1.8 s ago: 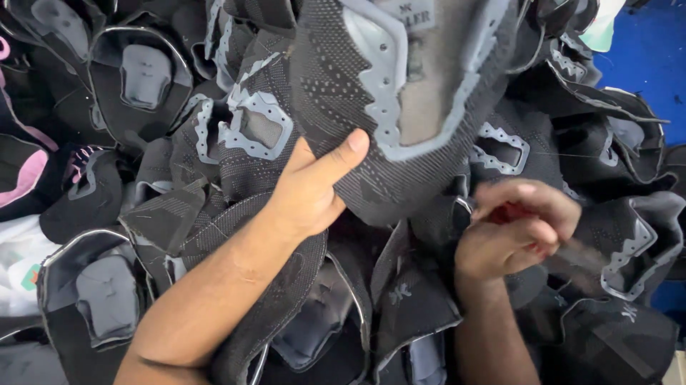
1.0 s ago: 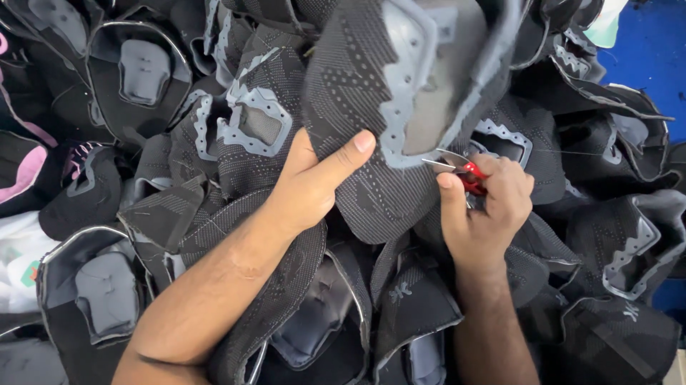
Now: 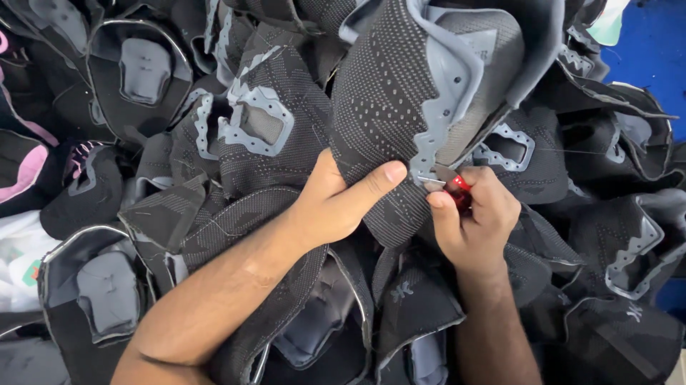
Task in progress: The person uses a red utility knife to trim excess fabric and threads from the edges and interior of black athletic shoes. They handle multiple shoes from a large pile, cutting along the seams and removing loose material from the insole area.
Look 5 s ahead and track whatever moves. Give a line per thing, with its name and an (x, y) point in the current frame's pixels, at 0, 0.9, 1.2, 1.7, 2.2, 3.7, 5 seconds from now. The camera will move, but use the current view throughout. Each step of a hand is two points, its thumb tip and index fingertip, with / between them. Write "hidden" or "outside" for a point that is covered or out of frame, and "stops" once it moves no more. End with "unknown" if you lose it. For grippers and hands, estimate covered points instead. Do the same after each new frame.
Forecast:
red-handled thread snips: (452, 184) (449, 182) (491, 187) (442, 175) (492, 181) (550, 157) (644, 195)
black knit shoe upper with grey eyelets: (434, 107) (432, 108) (415, 102) (411, 94) (429, 100) outside outside
black knit shoe upper with grey eyelets: hidden hidden hidden hidden hidden outside (476, 199)
left hand: (398, 168)/(416, 155) (396, 164)/(410, 153) (379, 150)/(394, 121) (378, 144)/(394, 129) (372, 149)/(390, 119) (332, 94)/(319, 64) (416, 271)/(444, 233)
right hand: (430, 187)/(455, 185) (437, 182)/(450, 188) (523, 199)/(483, 196) (435, 178)/(445, 174) (515, 199)/(502, 181) (592, 169)/(529, 171) (681, 227)/(606, 188)

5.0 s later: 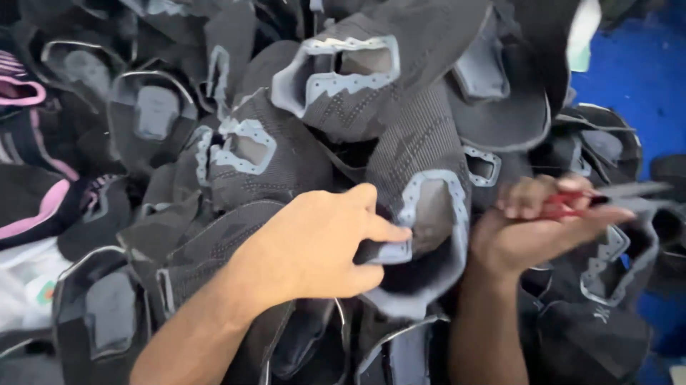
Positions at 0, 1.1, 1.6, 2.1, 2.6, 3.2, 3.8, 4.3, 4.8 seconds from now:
red-handled thread snips: (590, 200) (465, 178) (464, 174) (521, 189) (504, 196) (507, 173) (555, 242) (466, 212) (482, 233)
black knit shoe upper with grey eyelets: (418, 203) (391, 201) (393, 202) (373, 182) (431, 224) (415, 198) (398, 300) stops
left hand: (372, 270)/(400, 236) (382, 182)/(388, 156) (378, 184)/(384, 147) (320, 161)/(369, 159) (374, 211)/(401, 197) (400, 178)/(383, 112) (377, 279)/(409, 240) (385, 273)/(415, 235) (384, 272)/(416, 232)
right hand: (625, 229)/(556, 194) (476, 190)/(463, 204) (482, 171)/(458, 194) (510, 193)/(546, 173) (489, 194)/(509, 169) (496, 183)/(515, 170) (525, 248)/(580, 232) (452, 220)/(475, 196) (471, 238)/(495, 221)

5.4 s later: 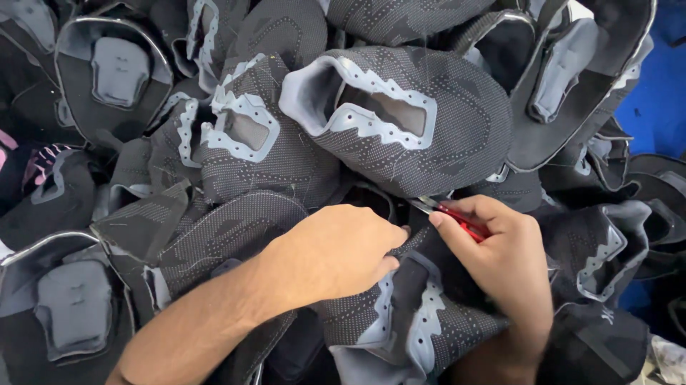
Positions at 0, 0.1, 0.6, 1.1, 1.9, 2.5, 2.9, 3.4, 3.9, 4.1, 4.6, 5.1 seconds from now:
red-handled thread snips: (452, 217) (456, 218) (484, 198) (515, 175) (585, 206) (613, 247) (542, 193) (491, 201) (443, 208) (458, 203) (437, 205) (429, 205)
black knit shoe upper with grey eyelets: (407, 305) (406, 305) (453, 296) (432, 119) (516, 92) (472, 194) (427, 127) (424, 125) (439, 133) stops
left hand: (393, 270)/(383, 254) (393, 270)/(387, 252) (400, 294)/(452, 221) (367, 123)/(368, 90) (433, 249)/(441, 241) (396, 193)/(412, 109) (364, 112)/(351, 75) (372, 159)/(390, 125) (401, 190)/(406, 179) (398, 184)/(402, 172) (385, 181)/(380, 173) (386, 189)/(386, 178)
right hand: (440, 219)/(448, 209) (449, 222)/(455, 213) (547, 226)/(544, 212) (536, 196)/(507, 171) (552, 177)/(527, 180) (570, 219)/(551, 243) (483, 172)/(498, 199) (529, 210)/(491, 217) (428, 215)/(456, 215) (441, 207)/(463, 214) (427, 213)/(458, 213) (417, 210)/(444, 211)

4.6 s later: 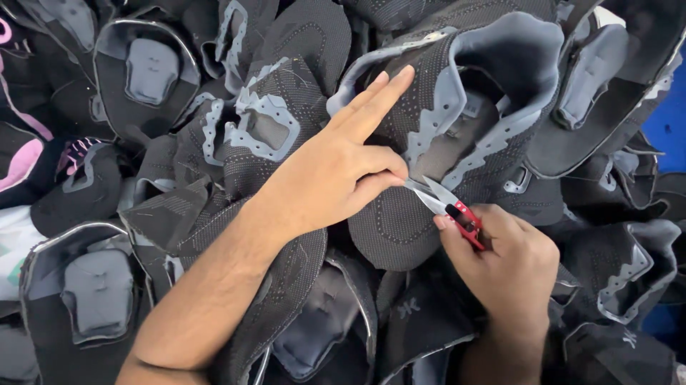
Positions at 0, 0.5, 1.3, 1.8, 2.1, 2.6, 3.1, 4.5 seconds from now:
red-handled thread snips: (450, 211) (442, 210) (443, 210) (442, 209) (442, 210) (447, 211) (581, 223) (557, 235)
black knit shoe upper with grey eyelets: (456, 139) (453, 139) (457, 142) (453, 144) (459, 145) (462, 146) (451, 146) (423, 105)
left hand: (399, 185)/(395, 176) (400, 193)/(400, 182) (403, 201)/(406, 192) (398, 196)/(402, 180) (407, 201)/(409, 192) (409, 210)/(414, 201) (411, 180)/(417, 157) (411, 218)/(429, 171)
right hand: (439, 218)/(471, 219) (430, 215)/(457, 216) (427, 215)/(453, 212) (425, 215)/(453, 214) (424, 214)/(450, 213) (430, 214)/(458, 220) (545, 202)/(540, 216) (521, 201)/(537, 194)

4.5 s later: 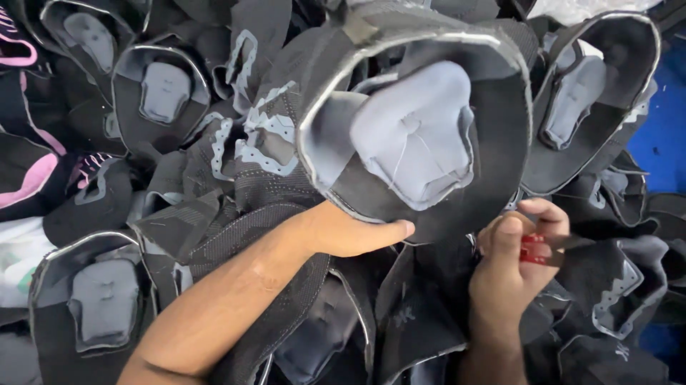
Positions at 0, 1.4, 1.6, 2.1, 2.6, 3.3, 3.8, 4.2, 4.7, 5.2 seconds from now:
red-handled thread snips: (541, 248) (492, 162) (458, 168) (468, 175) (456, 181) (463, 201) (434, 193) (435, 190) (439, 195) (440, 195)
black knit shoe upper with grey eyelets: (418, 128) (351, 76) (364, 88) (368, 106) (389, 98) (399, 112) (379, 103) (373, 105) (386, 114) (379, 114)
left hand: (407, 232)/(424, 188) (367, 165)/(371, 154) (373, 172)/(379, 160) (394, 197)/(396, 137) (370, 144)/(358, 103) (374, 160)/(385, 129) (381, 173)/(386, 157) (376, 164)/(379, 139) (385, 186)/(394, 171) (380, 182)/(392, 163)
right hand: (508, 216)/(522, 211) (515, 171)/(498, 162) (446, 178)/(455, 171) (451, 180)/(473, 174) (437, 184)/(464, 180) (440, 205)/(455, 208) (420, 203)/(450, 192) (424, 199)/(453, 182) (422, 204)/(444, 206) (417, 205)/(443, 204)

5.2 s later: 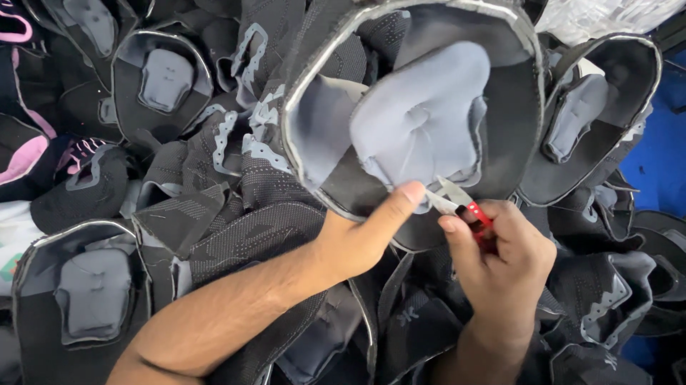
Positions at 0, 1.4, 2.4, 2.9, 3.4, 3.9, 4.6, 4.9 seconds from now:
red-handled thread snips: (466, 209) (597, 262) (471, 189) (454, 199) (453, 200) (551, 223) (593, 226) (607, 235)
black knit shoe upper with grey eyelets: (416, 123) (448, 136) (466, 135) (466, 136) (469, 137) (463, 139) (449, 179) (463, 186)
left hand: (411, 193)/(424, 174) (413, 214)/(431, 180) (416, 176)/(423, 147) (411, 176)/(414, 165) (420, 184)/(418, 178) (397, 156)/(401, 116) (423, 182)/(405, 108) (413, 218)/(445, 180)
right hand: (442, 217)/(469, 218) (536, 219)/(537, 245) (477, 195)/(479, 201) (442, 211)/(462, 208) (440, 211)/(461, 206) (516, 196)/(524, 208) (521, 209)/(549, 239) (530, 205)/(552, 243)

